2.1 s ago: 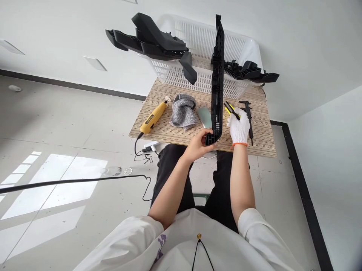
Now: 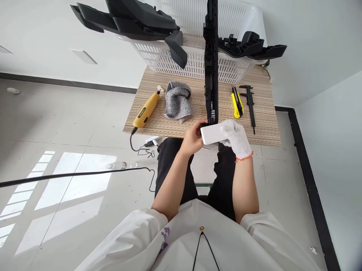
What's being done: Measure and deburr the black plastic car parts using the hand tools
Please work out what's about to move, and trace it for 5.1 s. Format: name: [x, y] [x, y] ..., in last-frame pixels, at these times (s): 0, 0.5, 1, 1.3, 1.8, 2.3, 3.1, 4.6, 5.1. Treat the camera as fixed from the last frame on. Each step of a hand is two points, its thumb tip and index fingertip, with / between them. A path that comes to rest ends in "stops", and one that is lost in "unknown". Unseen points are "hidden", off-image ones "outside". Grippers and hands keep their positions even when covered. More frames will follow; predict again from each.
green and white sanding block: [214, 133] [216, 127] [219, 120] [219, 125] [215, 132] [213, 130] [216, 123] [231, 111] [224, 101]
left hand: [216, 135]/[210, 123] [216, 134]/[209, 126] [215, 133]/[210, 125] [215, 133]/[209, 124] [215, 136]/[208, 122] [212, 132]/[208, 124] [214, 131]/[208, 123] [214, 96]/[213, 102] [208, 93]/[211, 102]
right hand: [220, 121]/[223, 124] [221, 118]/[225, 121] [224, 116]/[226, 120] [225, 117]/[228, 121] [219, 138]/[220, 128] [215, 132]/[222, 125] [216, 128]/[225, 123] [240, 102]/[237, 113] [233, 93]/[234, 105]

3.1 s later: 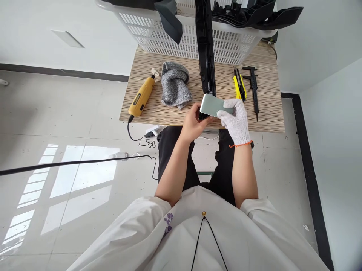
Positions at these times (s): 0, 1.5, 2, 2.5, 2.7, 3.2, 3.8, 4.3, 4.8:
long black plastic car part: [205, 44] [215, 38] [211, 39] [212, 45] [208, 46] [212, 48] [214, 46] [217, 44] [220, 43]
green and white sanding block: [217, 107] [235, 95] [228, 84] [226, 90] [222, 91] [225, 88] [226, 80] [254, 57] [228, 89]
left hand: [215, 118]/[207, 109] [214, 77]/[213, 86] [207, 74]/[211, 86] [209, 74]/[213, 83] [209, 74]/[212, 77] [207, 72]/[216, 78] [207, 74]/[215, 79] unknown
right hand: [216, 114]/[225, 108] [243, 84]/[239, 97] [235, 73]/[235, 89] [232, 77]/[232, 90] [228, 79]/[229, 91] [227, 80]/[228, 90] [233, 72]/[227, 82] [251, 74]/[250, 72] [240, 88]/[237, 89]

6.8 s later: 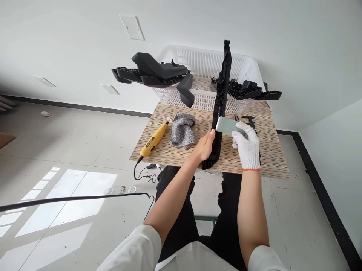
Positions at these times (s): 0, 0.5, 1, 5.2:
green and white sanding block: [231, 127] [226, 141] [229, 138] [223, 141]
right hand: [233, 135]/[236, 128] [229, 142]/[230, 136] [231, 139]/[233, 132] [224, 136]/[226, 139]

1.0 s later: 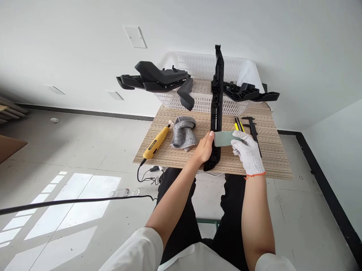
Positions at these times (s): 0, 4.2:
right hand: [231, 140]/[232, 133] [224, 136]/[226, 139]

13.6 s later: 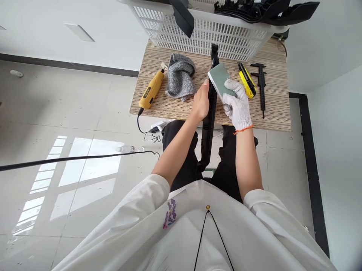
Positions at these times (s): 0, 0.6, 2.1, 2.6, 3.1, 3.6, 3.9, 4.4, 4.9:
green and white sanding block: [223, 83] [224, 84] [224, 87] [233, 82] [229, 83] [233, 81] stops
right hand: [221, 95]/[226, 85] [229, 95]/[233, 87] [228, 96]/[232, 89] [233, 87]/[236, 85] [243, 79]/[231, 90] [239, 82]/[231, 90] [238, 88]/[236, 85] [230, 89]/[232, 84] [229, 89]/[232, 84]

